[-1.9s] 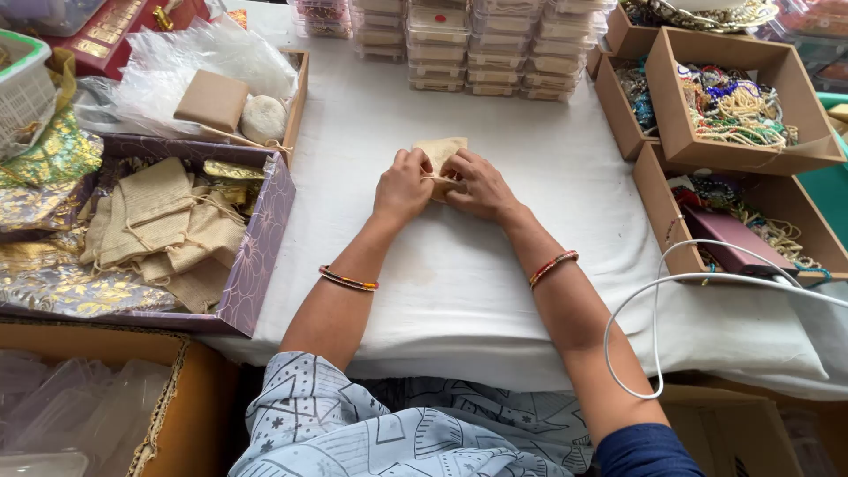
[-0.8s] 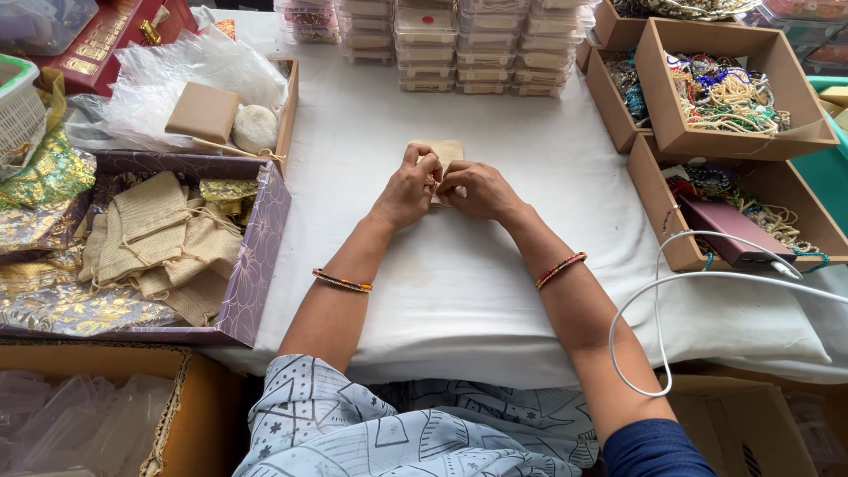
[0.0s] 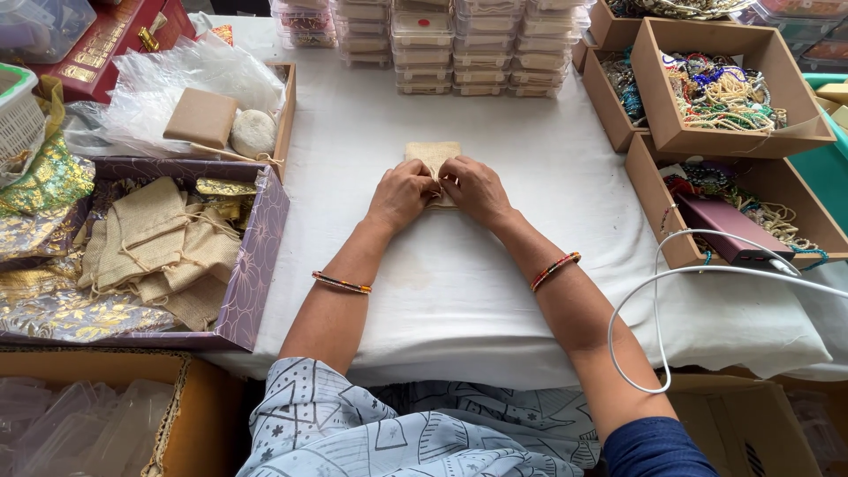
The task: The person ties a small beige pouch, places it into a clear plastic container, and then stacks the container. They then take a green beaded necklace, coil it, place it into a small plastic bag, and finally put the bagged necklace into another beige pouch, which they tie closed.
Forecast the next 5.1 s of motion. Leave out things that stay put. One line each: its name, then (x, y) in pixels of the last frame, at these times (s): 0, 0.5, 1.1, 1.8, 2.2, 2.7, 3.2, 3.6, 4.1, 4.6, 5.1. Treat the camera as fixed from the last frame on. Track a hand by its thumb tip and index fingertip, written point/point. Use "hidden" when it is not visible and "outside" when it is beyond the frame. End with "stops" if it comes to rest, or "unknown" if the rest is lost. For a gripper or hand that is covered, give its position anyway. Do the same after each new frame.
small beige drawstring pouch: (432, 166) (434, 161) (434, 171) (433, 167) (426, 161) (421, 140) (427, 139) (431, 192) (427, 180) stops
left hand: (436, 194)/(437, 190) (433, 190)/(428, 176) (424, 196)/(421, 192) (427, 215)/(424, 192) (418, 175)/(414, 174) (419, 141)/(406, 118) (416, 145)/(415, 133) (418, 206)/(420, 192) (418, 175)/(417, 164) (415, 171)/(413, 165) (431, 170)/(424, 167)
right hand: (442, 179)/(444, 177) (432, 204)/(438, 192) (450, 191)/(448, 190) (439, 205)/(439, 200) (426, 179)/(432, 168) (430, 147)/(433, 140) (430, 156)/(431, 148) (433, 194)/(431, 193) (430, 171)/(429, 161) (430, 174)/(440, 172) (436, 166)/(443, 167)

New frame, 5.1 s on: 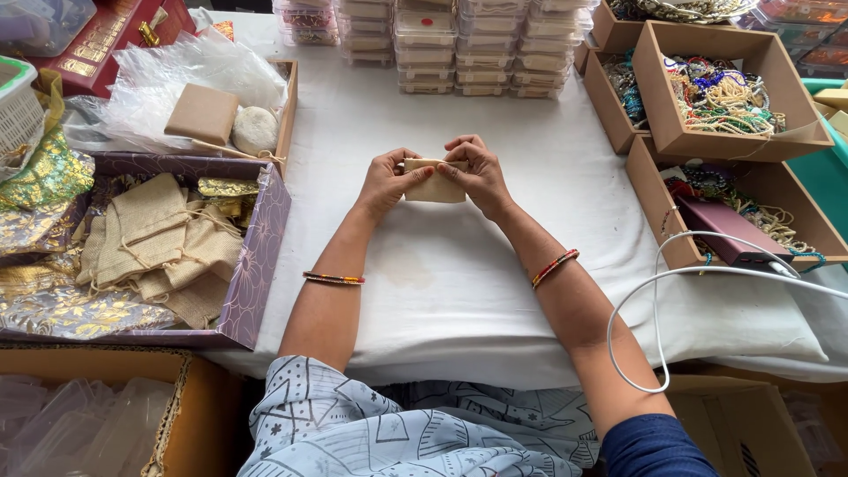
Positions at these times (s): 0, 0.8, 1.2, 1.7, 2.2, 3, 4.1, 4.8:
small beige drawstring pouch: (432, 182) (433, 183) (433, 185) (442, 190) (447, 204) (428, 166) (444, 182) (441, 175)
left hand: (433, 169)/(425, 167) (436, 175)/(415, 164) (437, 186)/(430, 172) (440, 188)/(429, 186) (444, 200)/(446, 196) (423, 177)/(422, 160) (441, 181)/(432, 152) (435, 174)/(420, 155)
right hand: (438, 166)/(445, 166) (443, 160)/(443, 156) (441, 177)/(445, 172) (443, 170)/(452, 151) (447, 162)/(449, 136) (427, 180)/(428, 155) (446, 154)/(438, 160) (432, 170)/(434, 154)

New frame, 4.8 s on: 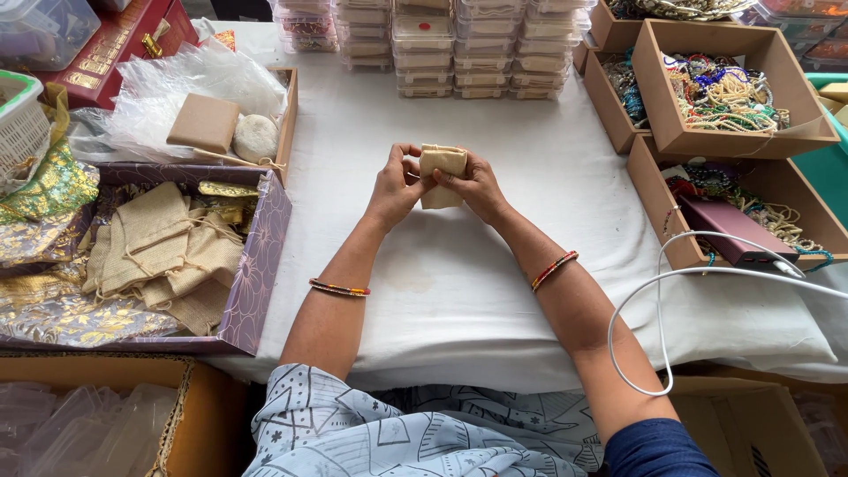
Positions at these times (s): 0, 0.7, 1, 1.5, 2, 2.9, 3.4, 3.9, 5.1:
small beige drawstring pouch: (443, 176) (439, 160) (439, 158) (437, 165) (434, 168) (438, 178) (437, 176) (452, 186) (442, 172)
left hand: (438, 175)/(422, 156) (431, 168)/(422, 141) (435, 172)/(407, 140) (431, 174)/(406, 143) (438, 171)/(429, 158) (437, 177)/(431, 166) (424, 170)/(423, 168) (443, 191)/(431, 172) (440, 181)/(447, 161)
right hand: (434, 171)/(436, 156) (439, 179)/(436, 162) (453, 167)/(446, 155) (440, 163)/(459, 146) (437, 177)/(441, 160) (444, 170)/(447, 170) (447, 165)/(453, 152) (460, 151)/(470, 152) (458, 153)/(442, 156)

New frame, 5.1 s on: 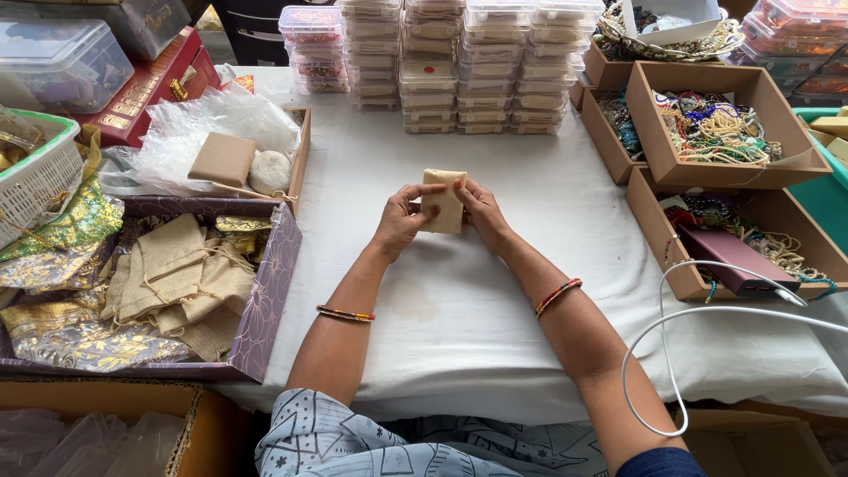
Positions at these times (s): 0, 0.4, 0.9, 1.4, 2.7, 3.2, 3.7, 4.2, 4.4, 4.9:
small beige drawstring pouch: (443, 200) (437, 195) (422, 190) (437, 201) (431, 197) (436, 194) (435, 196) (422, 222) (398, 225) (431, 206)
left hand: (441, 209)/(447, 190) (435, 205)/(437, 175) (407, 194)/(411, 174) (436, 204)/(434, 192) (426, 196)/(424, 184) (429, 198)/(428, 187) (425, 196)/(419, 187) (420, 230)/(420, 223) (392, 237)/(394, 229) (420, 216)/(427, 202)
right hand: (457, 182)/(443, 185) (442, 194)/(435, 195) (433, 204)/(432, 188) (447, 188)/(445, 195) (435, 202)/(446, 188) (444, 201)/(447, 193) (450, 201)/(453, 193) (431, 225)/(426, 216) (411, 246)/(408, 228) (439, 207)/(438, 178)

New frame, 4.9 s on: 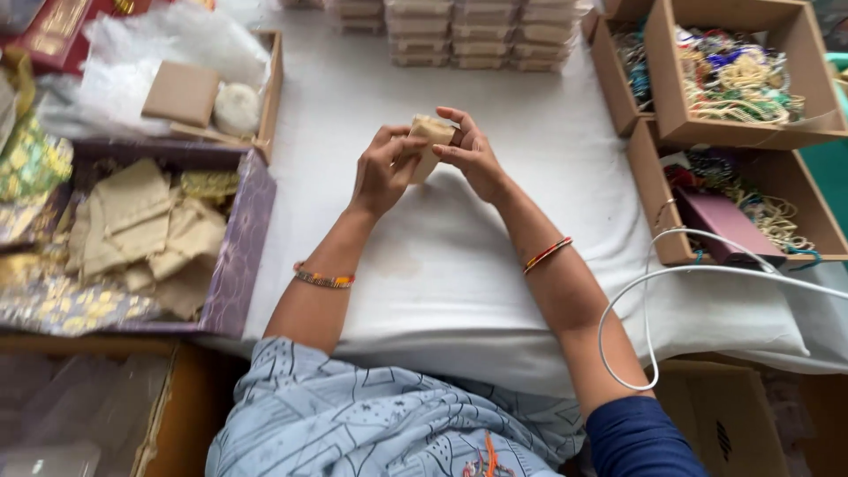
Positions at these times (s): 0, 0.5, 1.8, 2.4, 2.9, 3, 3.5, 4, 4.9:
small beige drawstring pouch: (428, 144) (416, 123) (413, 136) (408, 131) (413, 135) (413, 140) (446, 110) (439, 98) (394, 142)
clear plastic container with hinged lid: hidden hidden hidden outside outside outside (408, 152) (388, 125) (398, 135)
left hand: (415, 155)/(424, 140) (396, 132)/(410, 107) unknown
right hand: (437, 146)/(438, 111) (406, 166)/(411, 113) (427, 131)/(417, 127) (424, 134)/(414, 125) (430, 132)/(420, 125) (429, 136)/(418, 128) (449, 117)/(453, 102) (450, 110)/(459, 92) (414, 161)/(411, 156)

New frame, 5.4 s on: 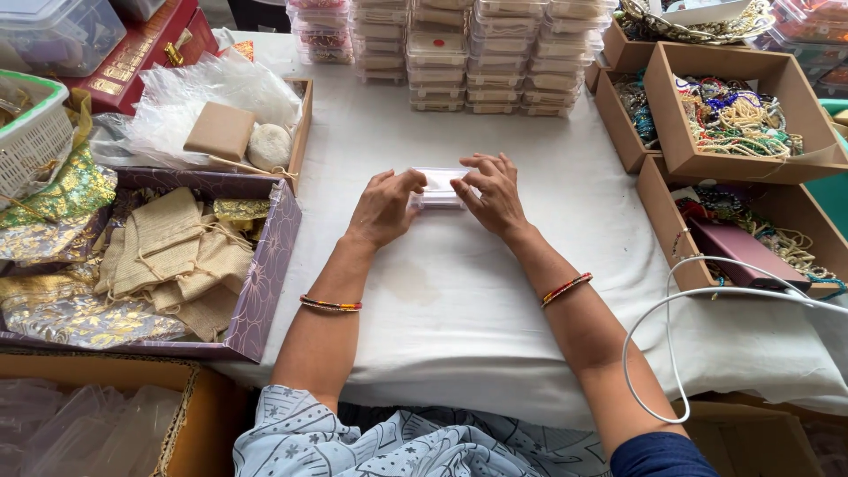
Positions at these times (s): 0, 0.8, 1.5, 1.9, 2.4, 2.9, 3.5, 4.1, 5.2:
small beige drawstring pouch: (439, 187) (435, 187) (433, 186) (448, 115) (431, 33) (423, 20) stops
clear plastic container with hinged lid: (439, 188) (435, 189) (433, 187) (449, 115) (432, 33) (423, 21) stops
bunch of cream bead necklaces: (745, 123) (745, 123) (745, 123) (745, 123) (745, 123) (745, 123) (725, 109) (728, 110) (743, 105)
left hand: (419, 204)/(420, 182) (416, 211)/(417, 184) (424, 211)/(414, 182) (422, 170)/(400, 147) (434, 196)/(419, 189) (424, 197)/(410, 188) (411, 203)/(400, 193) stops
right hand: (454, 182)/(460, 186) (453, 213)/(453, 184) (449, 210)/(449, 184) (465, 124)/(472, 111) (444, 37)/(439, 21) (491, 38)/(486, 20) (722, 126)/(741, 132) (719, 156)/(753, 138) (756, 109)/(757, 101)

